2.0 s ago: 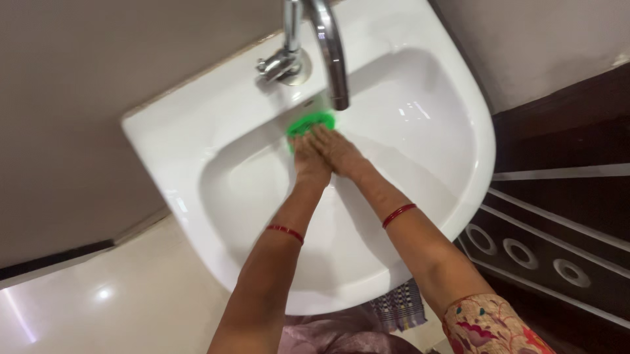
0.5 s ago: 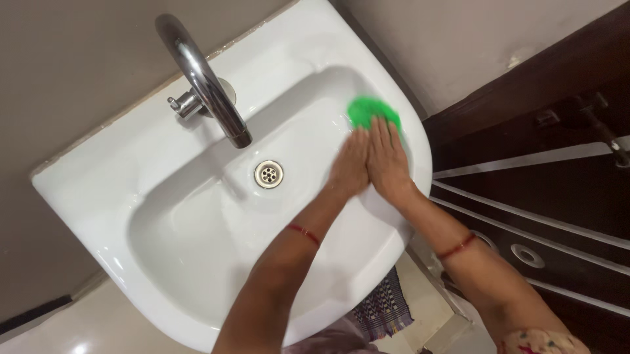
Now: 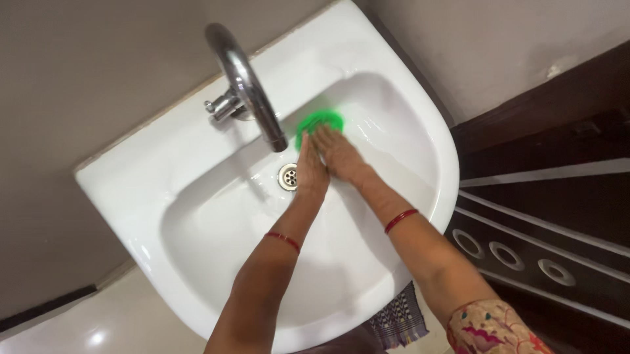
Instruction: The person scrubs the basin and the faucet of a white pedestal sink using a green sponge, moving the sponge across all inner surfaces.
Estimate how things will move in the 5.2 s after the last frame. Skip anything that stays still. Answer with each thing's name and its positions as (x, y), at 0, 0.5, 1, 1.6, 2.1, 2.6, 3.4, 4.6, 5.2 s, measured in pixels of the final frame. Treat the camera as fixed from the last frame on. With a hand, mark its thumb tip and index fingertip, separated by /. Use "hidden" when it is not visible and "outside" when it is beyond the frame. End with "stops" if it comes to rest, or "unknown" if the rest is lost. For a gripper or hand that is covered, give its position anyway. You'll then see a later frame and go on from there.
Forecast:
green scrub sponge: (319, 128) (328, 130) (346, 66) (321, 57) (295, 51) (398, 39) (299, 82) (224, 136) (384, 156)
left hand: (329, 169)/(319, 147) (323, 161)/(326, 147) (331, 121)/(336, 83) (330, 111)/(320, 68) (316, 117)/(297, 77) (374, 99)/(385, 48) (307, 143)/(293, 101) (249, 199)/(218, 153) (363, 176)/(370, 165)
right hand: (326, 160)/(315, 132) (340, 157)/(335, 149) (341, 121)/(342, 70) (327, 105)/(319, 64) (312, 98)/(295, 58) (378, 114)/(393, 43) (308, 142)/(292, 91) (249, 188)/(221, 145) (391, 174)/(382, 161)

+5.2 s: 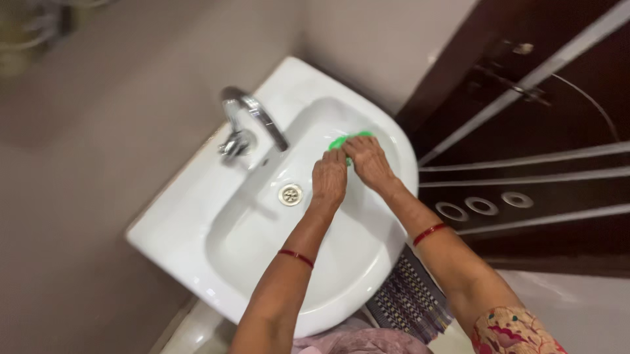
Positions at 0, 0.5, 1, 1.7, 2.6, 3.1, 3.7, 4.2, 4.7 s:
green scrub sponge: (348, 146) (383, 167) (348, 191) (341, 184) (325, 164) (330, 173) (310, 224) (318, 159) (344, 134)
left hand: (339, 168)/(341, 158) (374, 199)/(375, 170) (335, 203)/(339, 198) (330, 185)/(329, 176) (326, 194)/(319, 169) (331, 201)/(322, 177) (325, 252)/(316, 232) (326, 189)/(313, 169) (350, 160)/(337, 141)
right hand: (357, 155)/(347, 148) (382, 192)/(379, 172) (354, 207)/(352, 199) (340, 194)/(336, 181) (327, 197)/(321, 167) (331, 204)/(325, 177) (322, 249)/(306, 231) (323, 191)/(313, 167) (349, 163)/(337, 140)

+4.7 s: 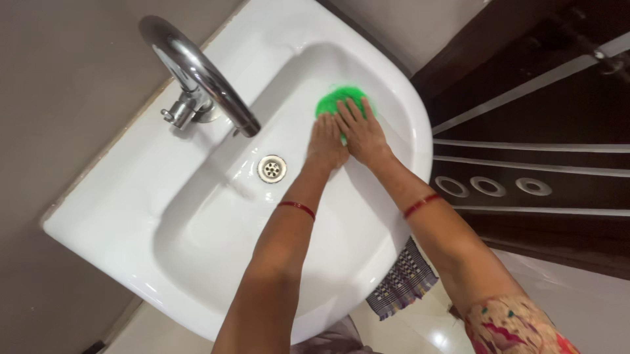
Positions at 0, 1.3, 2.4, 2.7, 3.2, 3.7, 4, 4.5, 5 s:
green scrub sponge: (344, 107) (334, 234) (259, 239) (318, 240) (275, 236) (257, 228) (303, 205) (268, 211) (312, 188)
left hand: (349, 141)/(334, 115) (329, 253)/(326, 247) (264, 264)/(266, 251) (314, 271)/(317, 271) (277, 264)/(275, 253) (261, 248)/(257, 233) (301, 231)/(292, 210) (264, 237)/(262, 218) (319, 216)/(308, 196)
right hand: (347, 144)/(334, 115) (333, 254)/(330, 249) (279, 264)/(265, 238) (331, 253)/(317, 243) (298, 257)/(279, 235) (271, 255)/(257, 230) (312, 230)/(303, 211) (276, 238)/(267, 216) (313, 209)/(307, 195)

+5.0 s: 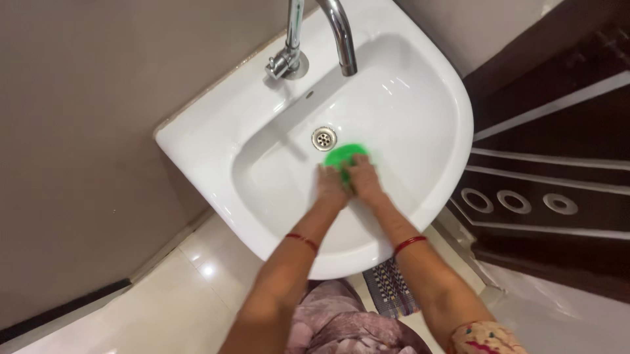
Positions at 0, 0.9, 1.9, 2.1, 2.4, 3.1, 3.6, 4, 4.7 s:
green scrub sponge: (345, 160) (326, 130) (256, 91) (266, 83) (252, 90) (243, 101) (253, 99) (261, 107) (346, 52)
left hand: (347, 187)/(339, 169) (333, 160)/(323, 136) (272, 142)/(249, 89) (290, 139)/(265, 83) (280, 143)/(250, 93) (273, 152)/(251, 106) (287, 157)/(254, 102) (297, 168)/(265, 108) (373, 111)/(344, 52)
right hand: (344, 178)/(341, 165) (331, 151)/(327, 136) (269, 122)/(253, 94) (276, 116)/(264, 86) (266, 127)/(250, 97) (264, 139)/(248, 111) (264, 132)/(252, 107) (272, 137)/(262, 114) (352, 76)/(343, 55)

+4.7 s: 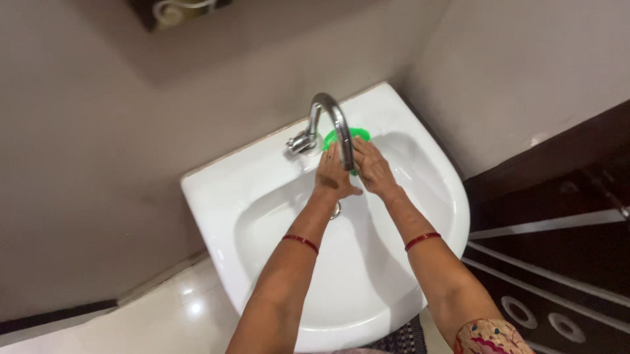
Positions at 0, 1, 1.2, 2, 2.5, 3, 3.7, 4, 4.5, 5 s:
green scrub sponge: (348, 142) (374, 98) (346, 115) (352, 128) (346, 112) (361, 109) (359, 108) (369, 131) (366, 158) (378, 199)
left hand: (362, 196)/(346, 141) (384, 156)/(369, 105) (371, 170)/(346, 122) (362, 181)/(352, 135) (364, 164)/(344, 119) (352, 128)/(361, 102) (363, 142)/(355, 107) (365, 155)/(365, 132) (366, 186)/(359, 166) (379, 225)/(369, 203)
right hand: (349, 161)/(345, 143) (374, 124)/(368, 106) (355, 137)/(344, 119) (357, 150)/(350, 132) (354, 135)/(345, 118) (370, 123)/(363, 109) (363, 134)/(360, 114) (375, 150)/(370, 136) (372, 185)/(364, 161) (379, 229)/(371, 203)

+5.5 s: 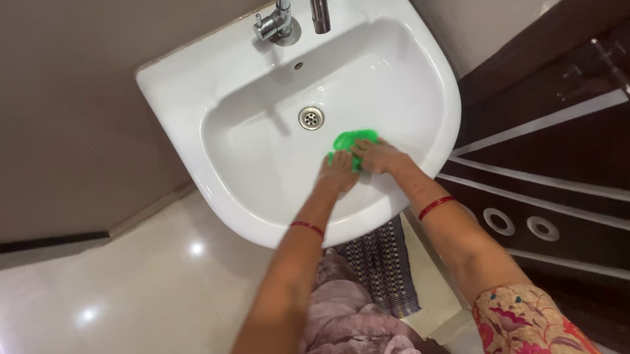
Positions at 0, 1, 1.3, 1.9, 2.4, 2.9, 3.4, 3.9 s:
green scrub sponge: (353, 146) (315, 171) (363, 173) (336, 181) (327, 187) (346, 181) (338, 186) (283, 177)
left hand: (353, 172)/(347, 152) (329, 193)/(318, 180) (375, 185)/(365, 178) (341, 187)/(335, 182) (325, 194)/(322, 192) (343, 201)/(345, 199) (337, 199)/(337, 203) (295, 203)/(288, 190)
right hand: (359, 169)/(350, 151) (323, 191)/(316, 181) (370, 173)/(370, 177) (351, 190)/(351, 189) (340, 195)/(337, 193) (360, 187)/(357, 186) (352, 190)/(348, 192) (296, 197)/(284, 185)

